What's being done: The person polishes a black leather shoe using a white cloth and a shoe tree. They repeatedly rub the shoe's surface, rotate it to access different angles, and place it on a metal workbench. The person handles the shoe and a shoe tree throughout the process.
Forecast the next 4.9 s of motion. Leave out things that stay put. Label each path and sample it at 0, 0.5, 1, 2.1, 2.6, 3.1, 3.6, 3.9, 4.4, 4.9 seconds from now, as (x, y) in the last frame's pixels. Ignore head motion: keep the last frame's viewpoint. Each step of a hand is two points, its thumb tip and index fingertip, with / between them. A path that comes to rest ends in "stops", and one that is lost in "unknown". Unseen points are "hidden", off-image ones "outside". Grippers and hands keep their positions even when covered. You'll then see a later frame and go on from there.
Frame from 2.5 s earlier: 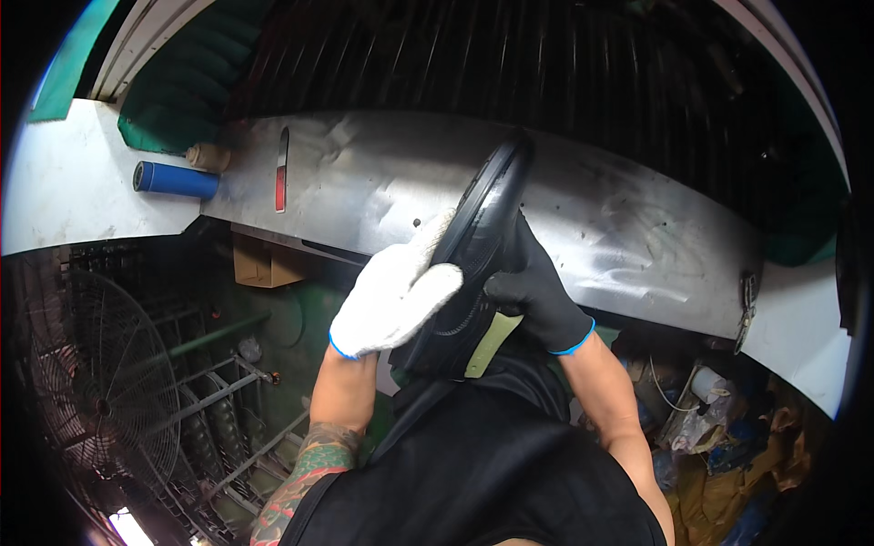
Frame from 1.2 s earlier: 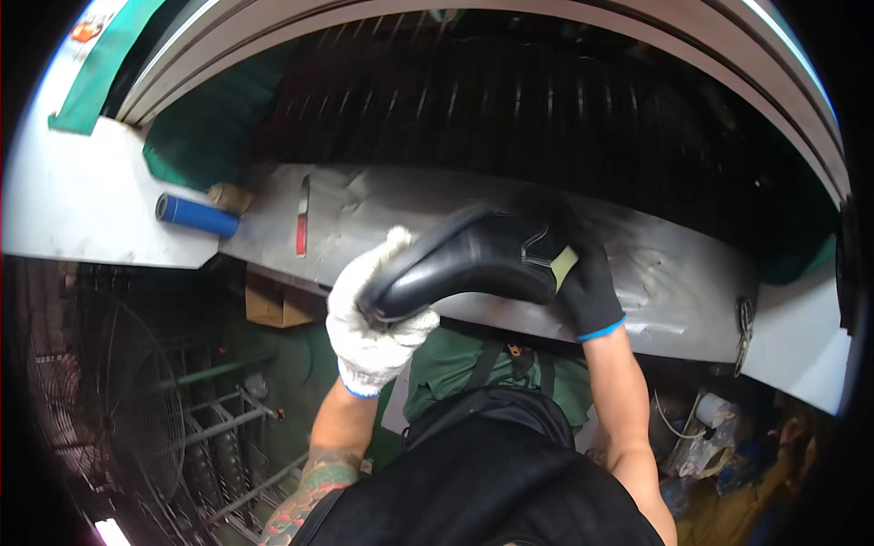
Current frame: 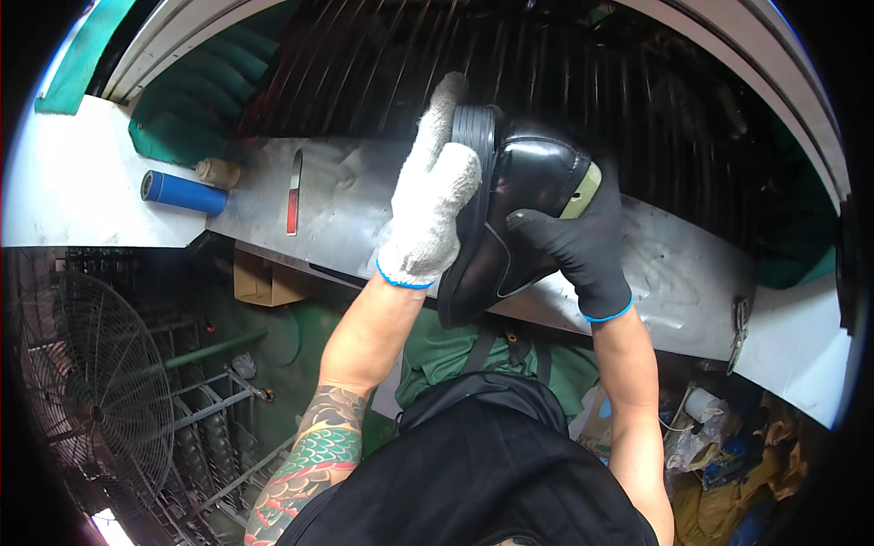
black leather shoe on green last: (512, 212) (513, 213) (468, 334) (500, 246) (505, 238) (489, 242) (455, 211) (461, 214) (448, 275) (436, 276)
left hand: (467, 146)/(448, 84) (464, 197)/(448, 83) (379, 356)/(423, 289) (456, 305)/(432, 231) (465, 239)/(459, 233) (444, 251)/(449, 228) (417, 277)/(411, 250) (456, 289)/(410, 226) (421, 349)/(402, 290) (423, 345)/(406, 292)
right hand: (507, 219)/(546, 142) (480, 267)/(564, 138) (478, 351)/(472, 295) (500, 298)/(481, 305) (504, 301)/(476, 307) (496, 292)/(465, 284) (458, 283)/(417, 259) (486, 301)/(484, 261) (493, 227)/(491, 251) (459, 269)/(479, 259)

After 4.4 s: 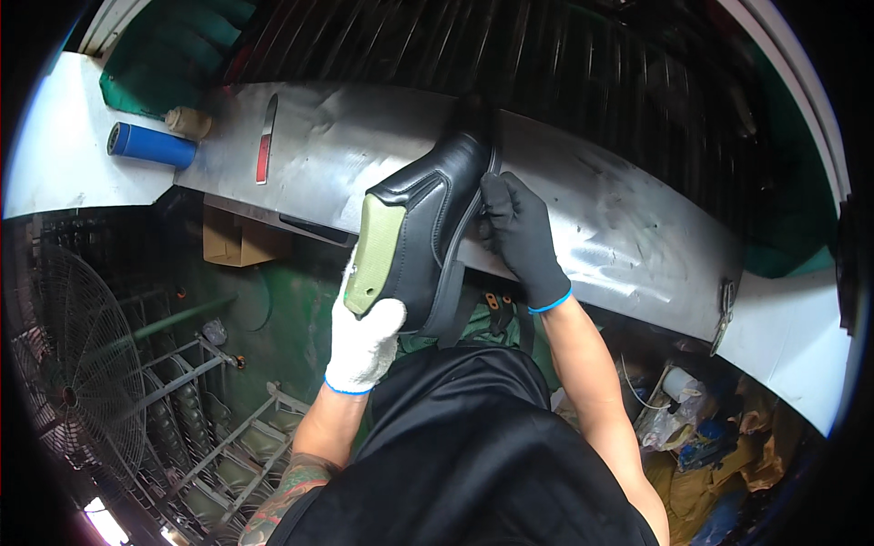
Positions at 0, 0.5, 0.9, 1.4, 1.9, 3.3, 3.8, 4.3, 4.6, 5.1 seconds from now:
black leather shoe on green last: (430, 225) (418, 225) (421, 219) (506, 238) (425, 247) (491, 229) (489, 212) (469, 219) (487, 235) (496, 243)
left hand: (400, 306)/(378, 241) (401, 302)/(383, 244) (432, 318)/(332, 258) (457, 328)/(460, 293) (341, 187)/(397, 163) (405, 113)/(414, 96) (426, 163)/(415, 126) (444, 191)/(459, 86) (473, 201)/(478, 95) (426, 160)/(419, 136)
right hand: (481, 175)/(477, 203) (443, 219)/(465, 210) (425, 286)/(446, 245) (521, 325)/(514, 256) (517, 328)/(490, 237) (534, 332)/(508, 259) (515, 332)/(521, 228) (483, 343)/(522, 242) (513, 347)/(539, 232) (547, 295)/(506, 261)

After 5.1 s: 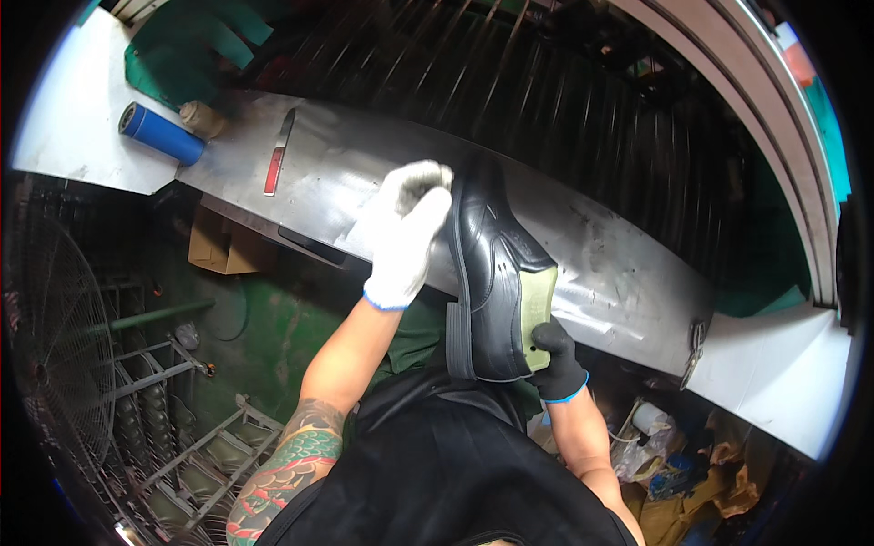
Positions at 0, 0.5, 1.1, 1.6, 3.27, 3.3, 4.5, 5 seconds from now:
black leather shoe on green last: (492, 280) (484, 227) (519, 231) (511, 7) hidden hidden hidden hidden
black rubber shoe sole: hidden hidden hidden hidden (458, 190) (458, 191) (478, 183) (505, 205)
left hand: (442, 197)/(437, 174) (449, 294)/(425, 206) (427, 240)/(430, 209) (410, 218)/(410, 200) (411, 242)/(418, 224) (411, 243)/(420, 225) (262, 55)/(266, 46) (387, 283)/(437, 234)
right hand: (536, 329)/(498, 296) (511, 323)/(518, 185) (570, 283)/(540, 237) (538, 29)/(533, 9) (471, 139)/(483, 122) (469, 141)/(481, 124) (507, 171)/(512, 151) (556, 187)/(561, 159)

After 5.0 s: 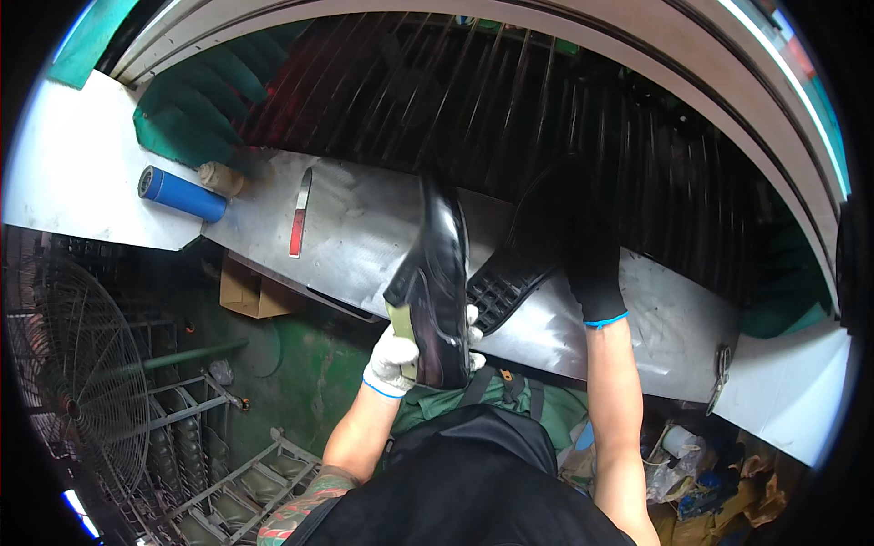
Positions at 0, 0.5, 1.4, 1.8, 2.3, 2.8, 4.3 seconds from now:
black leather shoe upper on green last: (434, 287) (457, 321) (481, 335) (505, 329) (532, 330) (529, 331) (456, 311)
black rubber shoe sole: (526, 253) (541, 260) (571, 257) (594, 260) (591, 263) (558, 259) (512, 311)
left hand: (411, 350)/(458, 294) (429, 384)/(472, 333) (447, 395)/(439, 336) (465, 384)/(459, 328) (474, 383)/(473, 325) (471, 383)/(465, 323) (447, 422)/(409, 333)
right hand: (576, 231)/(578, 201) (602, 228)/(608, 198) (624, 251)/(617, 204) (583, 358)/(630, 248) (579, 365)/(620, 254) (581, 353)/(613, 250) (521, 327)/(501, 229)

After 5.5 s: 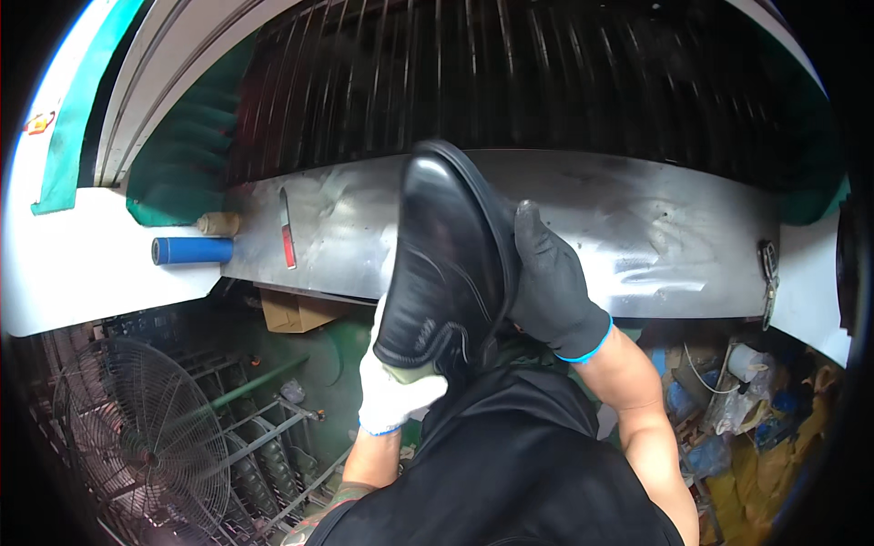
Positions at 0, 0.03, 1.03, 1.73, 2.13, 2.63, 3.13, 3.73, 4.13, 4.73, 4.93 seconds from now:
black leather shoe upper on green last: (442, 270) (449, 276) (480, 284) (470, 292) (456, 288) (400, 279) (474, 243) (444, 205) (485, 203) (487, 202) (470, 198)
black rubber shoe sole: (505, 253) (513, 260) (455, 257) (432, 291) (421, 287) (355, 220) (452, 188) (385, 225) (406, 223) (424, 212) (416, 212)
left hand: (447, 380)/(396, 297) (451, 388)/(398, 302) (423, 323)/(416, 298) (410, 182)/(401, 161) (380, 200)/(354, 177) (342, 357)/(212, 238) (413, 304)/(338, 239) (375, 203)/(344, 106) (335, 160)/(354, 121) (391, 145)/(370, 88) (375, 161)/(388, 92)
right hand: (519, 211)/(458, 197) (528, 205)/(462, 192) (474, 293)/(482, 225) (454, 288)/(490, 212) (439, 308)/(475, 212) (499, 245)/(463, 244) (583, 217)/(582, 168) (426, 232)/(454, 103) (472, 207)/(477, 141) (470, 208)/(492, 129) (453, 230)/(498, 114)

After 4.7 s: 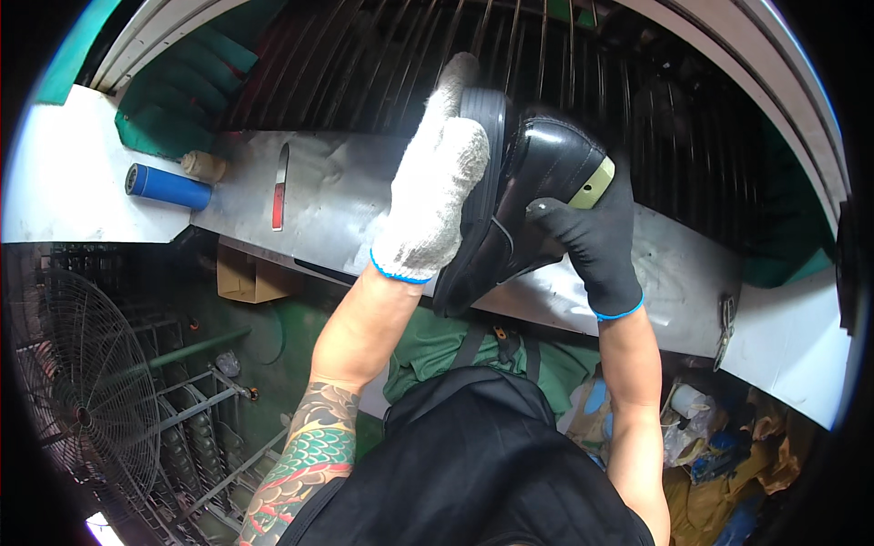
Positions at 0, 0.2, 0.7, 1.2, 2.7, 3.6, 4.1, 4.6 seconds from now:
black leather shoe upper on green last: (530, 205) (529, 196) (528, 237) (462, 356) (478, 276) (474, 221) (454, 274) (473, 260)
black rubber shoe sole: (478, 198) (473, 195) (443, 216) (403, 351) (444, 266) (426, 219) (397, 211) (392, 223)
left hand: (478, 125)/(453, 67) (477, 134)/(468, 78) (475, 274)/(464, 114) (361, 386)/(418, 316) (430, 295)/(432, 278) (423, 238)/(409, 158) (395, 297)/(418, 184) (446, 262)/(398, 163)
right hand: (517, 206)/(547, 143) (504, 221)/(561, 132) (483, 310)/(553, 188) (476, 363)/(460, 320) (481, 350)/(466, 305) (502, 342)/(531, 237) (514, 364)/(518, 258) (534, 357)/(530, 243)

